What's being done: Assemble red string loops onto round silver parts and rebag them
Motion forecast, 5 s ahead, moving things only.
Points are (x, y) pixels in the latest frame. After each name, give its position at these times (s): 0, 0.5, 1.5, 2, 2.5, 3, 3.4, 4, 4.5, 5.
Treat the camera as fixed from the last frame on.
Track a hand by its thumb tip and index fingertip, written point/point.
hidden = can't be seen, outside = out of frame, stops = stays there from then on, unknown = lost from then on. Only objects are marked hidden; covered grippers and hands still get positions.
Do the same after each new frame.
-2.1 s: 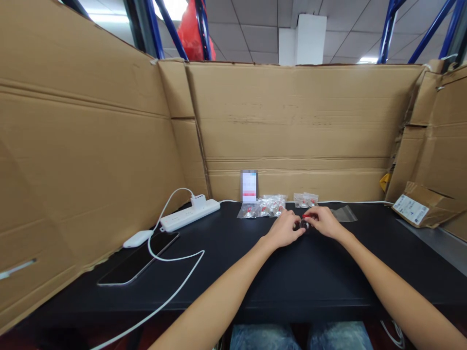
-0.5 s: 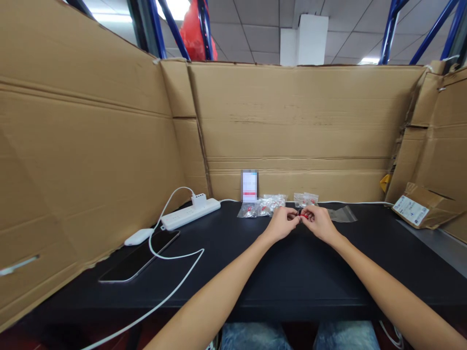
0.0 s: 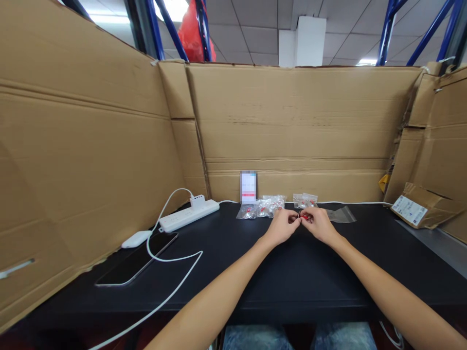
round silver disc: (298, 215) (296, 214) (297, 213) (298, 216) (302, 215) (293, 218) (292, 212) (290, 210) (296, 210) (297, 210)
round silver backing plate: (291, 228) (291, 228) (291, 228) (291, 228) (289, 225) (291, 219) (291, 214) (289, 210) (296, 211) (296, 211)
red string loop: (306, 217) (303, 215) (301, 212) (301, 214) hidden hidden hidden (294, 207) (299, 209) (300, 211)
left hand: (300, 220)/(303, 224) (297, 214)/(298, 217) (301, 218)/(297, 218) (297, 214)/(296, 216) (290, 226)/(289, 221) (294, 218)/(292, 217) (290, 209)/(293, 209) (291, 205)/(291, 203) (295, 209)/(297, 204) (297, 208)/(299, 202)
right hand: (302, 218)/(299, 219) (300, 215)/(297, 217) (295, 219)/(299, 215) (298, 218)/(294, 215) (299, 215)/(298, 213) (302, 210)/(298, 207) (297, 215)/(289, 207) (296, 212)/(293, 200) (297, 212)/(298, 216) (302, 208)/(306, 214)

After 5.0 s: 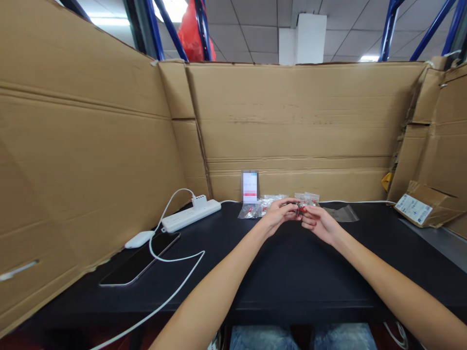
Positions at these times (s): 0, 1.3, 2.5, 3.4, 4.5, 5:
round silver disc: (299, 209) (295, 219) (292, 217) (353, 204) (329, 219) (314, 228)
round silver backing plate: (298, 210) (294, 220) (291, 218) (354, 204) (329, 219) (314, 228)
red string loop: (302, 210) (298, 222) (296, 219) (358, 206) (333, 220) (319, 231)
clear zip bag: (341, 214) (341, 214) (341, 214) (343, 214) (323, 218) (313, 228)
left hand: (299, 207)/(301, 201) (297, 214)/(298, 217) (293, 210)/(298, 218) (337, 214)/(329, 213) (315, 220)/(314, 218) (318, 236)/(318, 232)
right hand: (305, 207)/(308, 213) (298, 223)/(291, 213) (296, 220)/(300, 219) (357, 206)/(358, 210) (334, 221)/(334, 224) (319, 232)/(320, 237)

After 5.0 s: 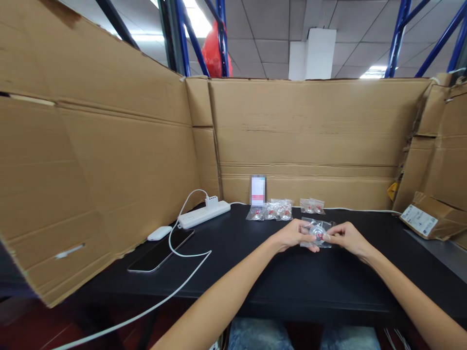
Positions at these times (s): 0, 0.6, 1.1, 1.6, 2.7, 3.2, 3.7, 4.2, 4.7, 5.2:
round silver disc: (317, 232) (301, 221) (296, 219) (313, 231) (314, 237) (311, 235) (311, 238) (312, 242) (311, 244) (306, 243)
round silver backing plate: (317, 232) (301, 221) (296, 219) (313, 231) (314, 237) (311, 235) (311, 238) (312, 242) (311, 244) (306, 243)
red string loop: (322, 235) hidden hidden (314, 230) (315, 234) (311, 234) (311, 238) (312, 240) (311, 241) (306, 240)
clear zip bag: (316, 232) (307, 221) (300, 216) (313, 227) (312, 231) (308, 230) (309, 233) (310, 238) (308, 241) (305, 240)
left hand: (321, 240)/(321, 236) (310, 224)/(308, 222) (304, 218)/(300, 216) (310, 223)/(310, 222) (307, 215)/(307, 210) (302, 213)/(304, 216) (306, 220)/(309, 212) (311, 225)/(308, 229) (307, 229)/(303, 235) (302, 228)/(296, 236)
right hand: (322, 237)/(323, 241) (324, 224)/(320, 224) (319, 235)/(314, 231) (317, 217)/(316, 222) (317, 215)/(315, 210) (318, 217)/(314, 218) (313, 218)/(315, 217) (308, 224)/(309, 229) (307, 229)/(309, 235) (309, 229)/(311, 233)

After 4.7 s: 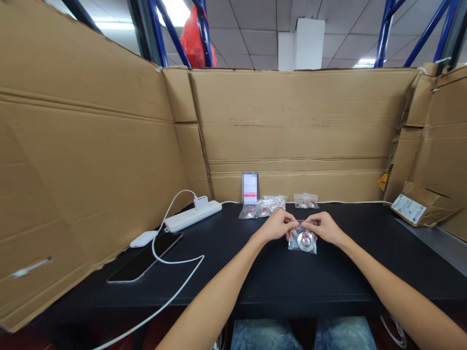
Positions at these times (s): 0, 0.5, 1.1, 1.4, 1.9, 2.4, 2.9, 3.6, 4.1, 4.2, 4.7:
round silver disc: (306, 240) (301, 239) (305, 231) (305, 224) (279, 208) hidden hidden hidden hidden hidden hidden
round silver backing plate: (306, 240) (301, 239) (305, 231) (305, 224) (279, 208) hidden hidden hidden hidden hidden hidden
red string loop: (306, 237) (301, 236) (305, 228) (305, 222) (282, 205) hidden hidden hidden hidden hidden hidden
clear zip bag: (303, 237) (299, 236) (302, 229) (301, 223) (276, 207) (274, 203) stops
clear zip bag: (311, 200) (311, 200) (311, 200) (311, 200) (311, 200) (311, 200) (311, 200) (315, 207) (308, 216) (304, 220) (298, 226)
round silver disc: hidden hidden hidden hidden hidden hidden hidden hidden (310, 218) (306, 223) (300, 231)
round silver backing plate: hidden hidden hidden hidden hidden hidden hidden hidden (310, 218) (306, 223) (300, 231)
left hand: (301, 225)/(298, 231) (297, 225)/(291, 233) (298, 225)/(297, 225) (300, 230)/(298, 227) (279, 213)/(276, 213) (263, 211)/(257, 209) (274, 217)/(278, 213) (272, 214)/(267, 213) (284, 215)/(280, 212) (291, 220)/(288, 220) (294, 228)/(291, 222)
right hand: (302, 225)/(303, 231) (304, 225)/(306, 229) (310, 218)/(310, 222) (312, 212)/(312, 218) (312, 214)/(311, 217) (313, 218)/(312, 222) (307, 216)/(310, 204) (314, 214)/(316, 212) (311, 214)/(312, 218) (307, 218)/(307, 220) (299, 218)/(295, 215)

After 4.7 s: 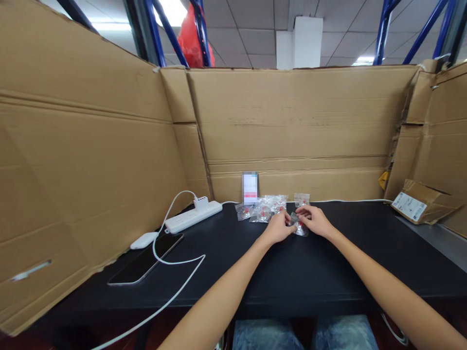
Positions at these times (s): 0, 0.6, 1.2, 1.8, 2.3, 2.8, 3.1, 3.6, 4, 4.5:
clear zip bag: (299, 225) (294, 222) (293, 216) (293, 218) (293, 216) (294, 212) (292, 210) (292, 214) (288, 222) hidden
round silver disc: (301, 229) (293, 227) (291, 220) (290, 217) (288, 215) (287, 215) (286, 213) (293, 216) (309, 212) (303, 217)
round silver backing plate: (301, 229) (293, 227) (291, 220) (290, 217) (288, 215) (287, 215) (286, 213) (293, 216) (309, 213) (304, 220)
red string loop: (301, 224) (297, 223) (294, 217) (295, 219) (294, 218) (288, 212) (287, 210) (298, 215) (310, 210) (304, 211)
left hand: (295, 227)/(291, 221) (295, 217)/(290, 211) (294, 215)/(292, 211) (294, 216)/(294, 211) (294, 215)/(292, 210) (288, 209)/(284, 207) (287, 209)/(283, 205) (293, 213)/(290, 210) (277, 212)/(277, 211) (302, 223)/(301, 214)
right hand: (299, 217)/(296, 214) (300, 216)/(301, 219) (302, 208)/(302, 212) (299, 214)/(301, 206) (304, 212)/(306, 211) (308, 207)/(309, 208) (303, 210)/(301, 209) (298, 218)/(297, 216) (312, 208)/(311, 209) (301, 209)/(306, 214)

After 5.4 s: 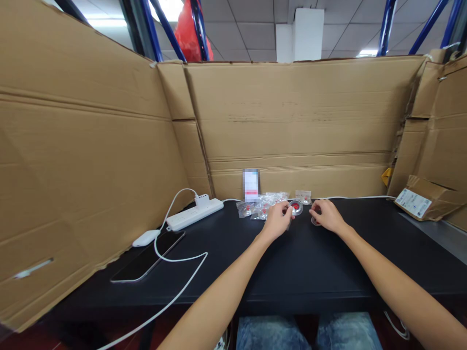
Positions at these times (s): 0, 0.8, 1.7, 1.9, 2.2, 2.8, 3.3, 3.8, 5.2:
round silver disc: (296, 207) (294, 211) (295, 218) (296, 222) (297, 224) (298, 225) hidden hidden hidden
red string loop: (296, 207) (296, 211) (307, 225) (309, 232) (312, 232) (312, 232) (312, 232) (312, 232) hidden
left hand: (293, 208)/(294, 215) (295, 211)/(295, 220) (293, 213)/(291, 218) (295, 218)/(293, 221) (295, 220)/(294, 220) (299, 221)/(297, 222) (315, 237)/(316, 228) (316, 239)/(318, 226) (322, 242)/(320, 232)
right hand: (310, 210)/(312, 212) (299, 214)/(297, 216) (309, 223)/(307, 223) (310, 228)/(307, 230) (319, 222)/(316, 222) (316, 217)/(319, 221) (310, 218)/(313, 221) (311, 218)/(312, 222) (321, 221)/(317, 219)

